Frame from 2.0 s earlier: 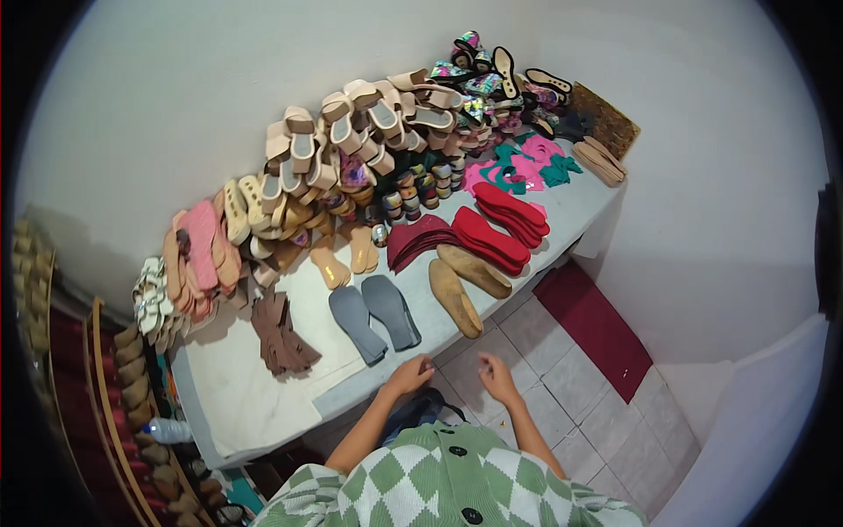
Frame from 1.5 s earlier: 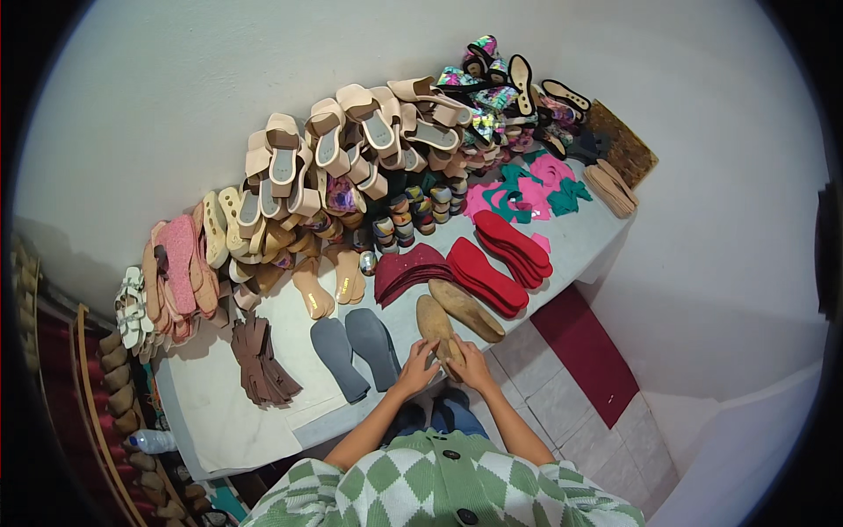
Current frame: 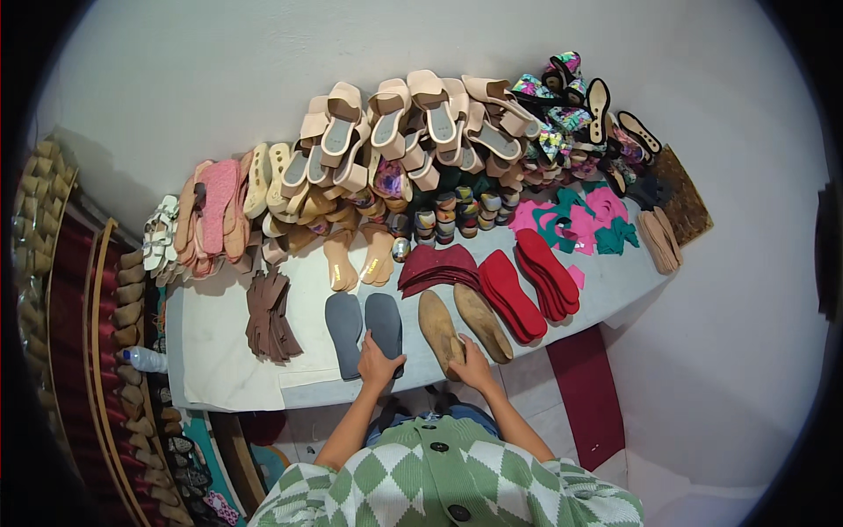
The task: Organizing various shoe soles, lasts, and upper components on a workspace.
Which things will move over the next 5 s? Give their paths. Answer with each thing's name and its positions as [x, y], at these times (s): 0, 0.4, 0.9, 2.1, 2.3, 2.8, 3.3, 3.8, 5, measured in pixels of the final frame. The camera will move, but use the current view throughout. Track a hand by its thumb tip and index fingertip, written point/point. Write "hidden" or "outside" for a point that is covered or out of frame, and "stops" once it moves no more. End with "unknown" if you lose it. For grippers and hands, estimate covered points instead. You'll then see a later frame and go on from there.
left hand: [398, 359]/[370, 331] [402, 358]/[375, 329] [403, 360]/[372, 334] [403, 359]/[366, 330] [402, 359]/[365, 329] [399, 358]/[361, 329] [400, 357]/[361, 328] [399, 358]/[361, 329] [450, 343]/[434, 332]
right hand: [450, 363]/[461, 333] [460, 350]/[473, 320] [510, 311]/[526, 288] [515, 311]/[529, 295] [515, 312]/[529, 295] [511, 310]/[529, 291] [514, 311]/[532, 290] [513, 310]/[529, 292] [512, 315]/[525, 293]

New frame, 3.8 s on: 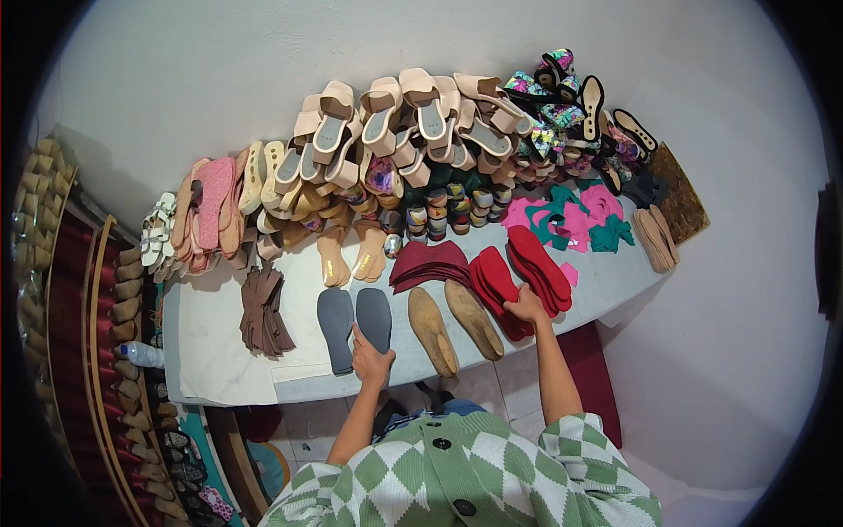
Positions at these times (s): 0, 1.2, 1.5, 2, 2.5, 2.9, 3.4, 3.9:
wooden shoe last: [431, 329] [431, 329] [433, 323] [425, 320] [413, 323] [413, 323] [413, 323] [418, 318]
left hand: [389, 354]/[352, 326] [440, 339]/[424, 329] [445, 338]/[430, 327] [433, 353]/[420, 325] [489, 340]/[461, 318] [492, 324]/[474, 304] [540, 307]/[541, 283] [439, 334]/[424, 321]
right hand: [504, 307]/[521, 289] [502, 312]/[516, 290] [502, 314]/[517, 287] [503, 310]/[517, 287] [499, 319]/[510, 291] [531, 281]/[534, 261] [550, 269]/[543, 256] [507, 317]/[511, 294]

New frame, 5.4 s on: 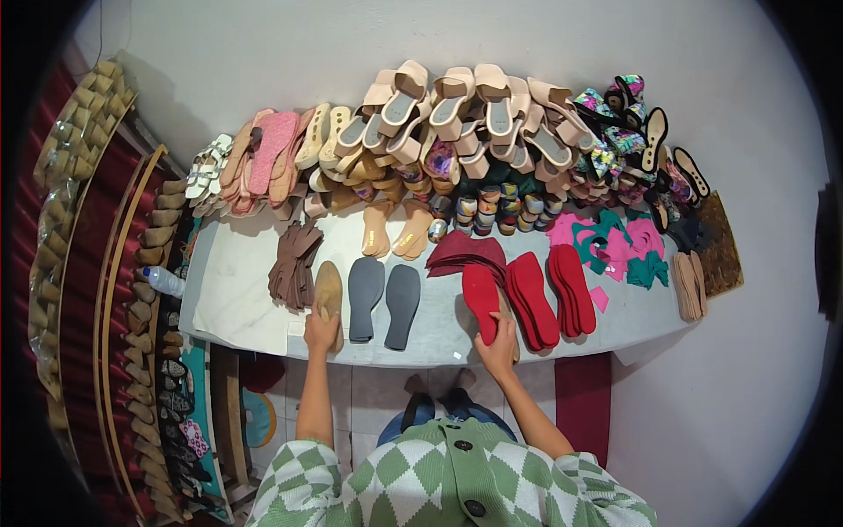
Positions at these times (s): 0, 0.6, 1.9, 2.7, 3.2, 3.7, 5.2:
wooden shoe last: [507, 327] [507, 327] [461, 312] [453, 313] [455, 310] [454, 314] [457, 323]
red insole: [481, 302] [451, 315] [437, 299] stops
left hand: [338, 316]/[315, 302] [409, 331]/[404, 309] [443, 349]/[445, 324] [449, 350]/[444, 327] [450, 349]/[445, 324] [447, 353]/[446, 328] [440, 268]/[429, 257]
right hand: [481, 336]/[495, 314] [463, 343]/[469, 318] [468, 338]/[479, 320] [459, 338]/[471, 320] [458, 338]/[472, 319] [459, 340]/[472, 324] [495, 276]/[498, 247]

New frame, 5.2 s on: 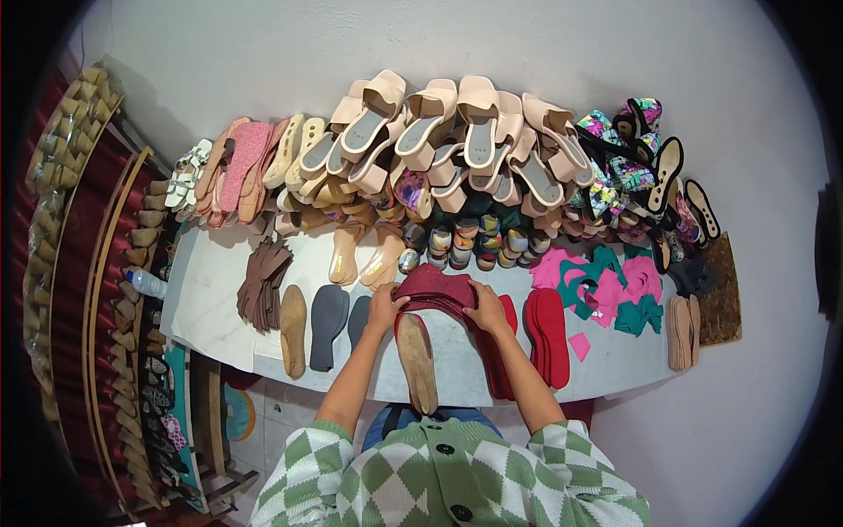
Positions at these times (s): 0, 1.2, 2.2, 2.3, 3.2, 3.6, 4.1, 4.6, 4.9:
red insole: [399, 343] [399, 343] hidden hidden hidden [400, 321] [398, 322] [404, 328] [407, 322]
maroon sandal upper strap: [436, 285] [431, 284] [414, 338] stops
left hand: [409, 300]/[398, 287] [406, 296]/[390, 288] [384, 353]/[376, 355] [384, 354]/[376, 356] [398, 362]/[394, 344] [405, 354]/[396, 341] [414, 355]/[393, 343] [419, 364]/[402, 340] [420, 359]/[398, 339]
right hand: [466, 313]/[474, 282] [457, 306]/[471, 279] [445, 338]/[444, 328] [444, 340]/[443, 330] [442, 346]/[441, 336] [439, 356]/[439, 337] [433, 354]/[436, 335] [431, 363]/[435, 339] unknown

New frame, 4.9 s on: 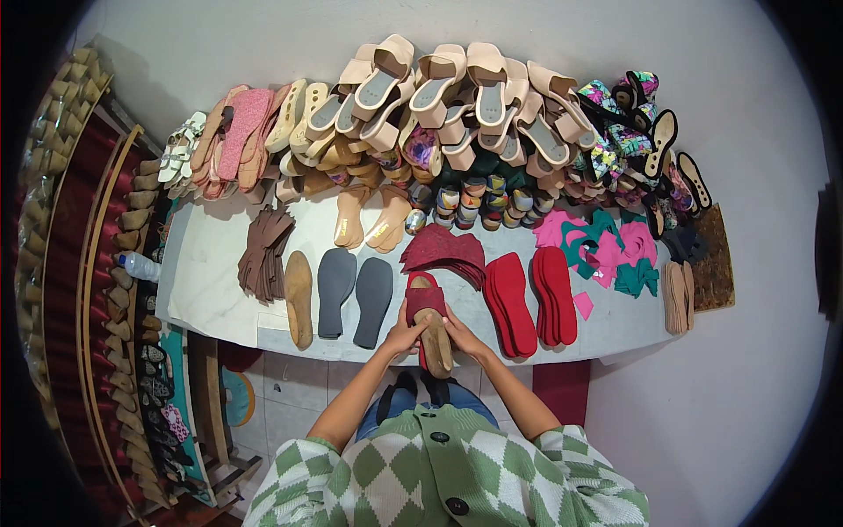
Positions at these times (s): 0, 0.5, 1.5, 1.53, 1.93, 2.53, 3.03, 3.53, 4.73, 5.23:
wooden shoe last: [431, 328] [431, 327] [425, 324] [425, 323] [426, 323] [430, 326] [435, 328] [432, 324] [431, 308] [431, 307]
red insole: [416, 283] [414, 283] [409, 283] [408, 282] [410, 283] [411, 280] [411, 281] [408, 269] [408, 257] [408, 255]
maroon sandal upper strap: [425, 300] [427, 299] [421, 297] [422, 297] [424, 297] [427, 298] [427, 295] [426, 291] [429, 282] [432, 281]
left hand: [430, 320]/[405, 302] [432, 324]/[402, 301] [419, 319]/[406, 299] [418, 319]/[406, 298] [424, 320]/[405, 301] [424, 314]/[396, 305] [428, 320]/[401, 304] [424, 320]/[402, 296] [429, 302]/[421, 290] [425, 302]/[419, 293]

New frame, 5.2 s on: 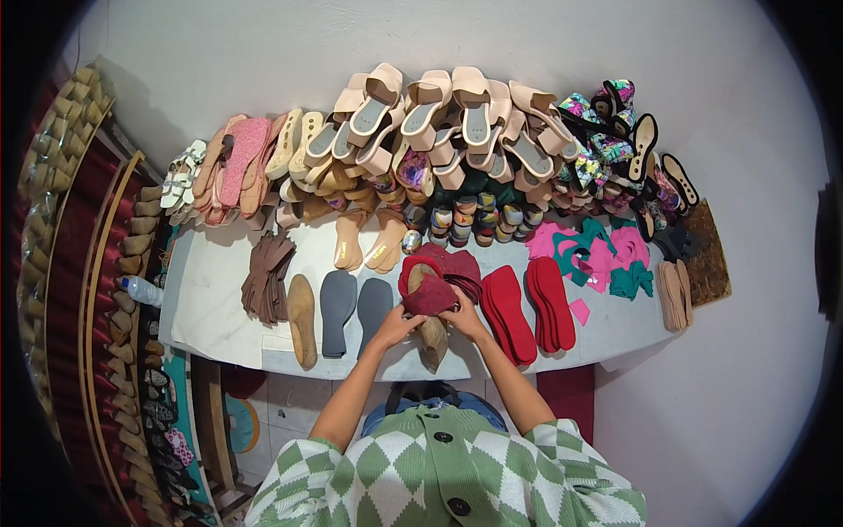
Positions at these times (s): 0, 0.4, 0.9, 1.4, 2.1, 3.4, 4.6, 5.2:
red insole: [406, 274] [405, 276] [406, 277] [412, 294] [413, 294] [404, 285] stops
maroon sandal upper strap: [431, 298] [431, 299] [435, 303] [444, 314] [444, 319] [431, 313] stops
left hand: [425, 318]/[418, 310] [424, 322]/[417, 308] [430, 322]/[422, 305] [438, 336]/[425, 310] [436, 339]/[426, 310] [429, 330]/[418, 306] [434, 326]/[419, 291] [433, 330]/[420, 296]
right hand: [434, 314]/[440, 287] [443, 309]/[440, 288] [449, 303]/[446, 294] [455, 315]/[452, 302] [452, 317]/[454, 292] [443, 319]/[441, 308] [452, 295]/[454, 296] [450, 296]/[454, 301]

